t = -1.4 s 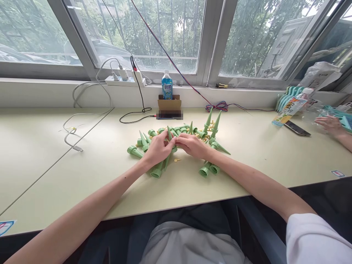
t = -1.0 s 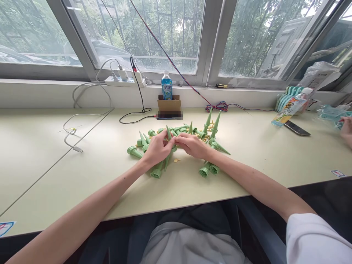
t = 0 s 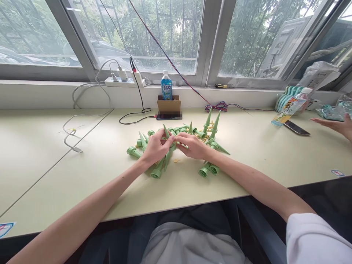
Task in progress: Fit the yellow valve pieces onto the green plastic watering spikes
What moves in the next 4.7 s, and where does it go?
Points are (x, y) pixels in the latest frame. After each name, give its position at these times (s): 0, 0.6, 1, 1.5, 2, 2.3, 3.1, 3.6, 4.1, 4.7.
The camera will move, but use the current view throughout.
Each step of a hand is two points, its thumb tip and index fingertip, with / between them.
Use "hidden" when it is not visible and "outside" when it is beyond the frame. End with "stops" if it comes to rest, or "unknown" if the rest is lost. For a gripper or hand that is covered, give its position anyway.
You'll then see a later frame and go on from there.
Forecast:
right hand: (178, 145)/(171, 144) (178, 145)/(171, 144) (178, 145)/(171, 144) (178, 145)/(171, 144) (178, 145)/(172, 144) (178, 145)/(174, 146) (180, 147)/(175, 149) stops

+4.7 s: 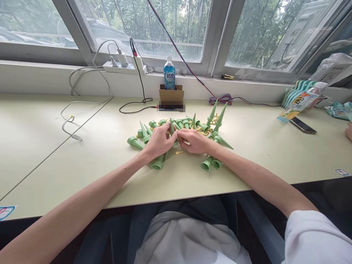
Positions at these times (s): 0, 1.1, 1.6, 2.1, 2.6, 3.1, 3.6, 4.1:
small yellow valve piece: (182, 140) hidden hidden hidden hidden hidden hidden (178, 129)
left hand: (178, 132)/(177, 134) (179, 130)/(176, 132) (179, 130)/(176, 132) (179, 132)/(177, 132) (179, 134)/(180, 131) (179, 136)/(182, 132) (178, 134)/(181, 131) (175, 129)/(176, 125)
right hand: (182, 141)/(178, 142) (179, 138)/(177, 142) (184, 136)/(176, 139) (183, 134)/(176, 137) (181, 132)/(177, 136) (180, 132)/(176, 133) (181, 131)/(177, 134) (179, 132)/(176, 129)

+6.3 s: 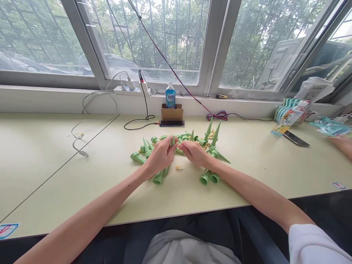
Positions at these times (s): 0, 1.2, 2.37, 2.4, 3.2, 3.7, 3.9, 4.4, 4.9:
green plastic watering spike: (173, 142) (174, 140) (179, 145) (179, 146) (179, 142) (177, 146) (177, 144) stops
left hand: (176, 144)/(177, 146) (176, 142)/(176, 149) (180, 143)/(178, 140) (180, 144)/(178, 140) (178, 140)/(175, 141) (175, 136)/(175, 156) (174, 135)/(175, 156) (177, 137)/(178, 154) (179, 140)/(182, 151)
right hand: (180, 146)/(183, 153) (179, 147)/(184, 153) (184, 143)/(185, 150) (184, 143)/(186, 150) (186, 139)/(187, 147) (183, 144)/(183, 150) stops

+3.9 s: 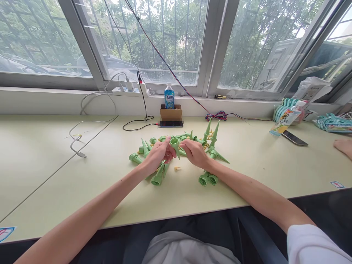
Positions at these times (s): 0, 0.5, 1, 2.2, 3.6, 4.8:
green plastic watering spike: (175, 145) (176, 144) (178, 144) (179, 138) (177, 142) (179, 143)
left hand: (173, 136)/(174, 157) (176, 138)/(177, 154) (178, 140)/(181, 152) (181, 148)/(179, 147) (181, 150)/(181, 145) (179, 154)/(179, 144)
right hand: (182, 145)/(182, 150) (182, 145)/(182, 149) (184, 144)/(184, 149) (185, 142)/(188, 148) (180, 147)/(185, 154) (178, 151)/(185, 158)

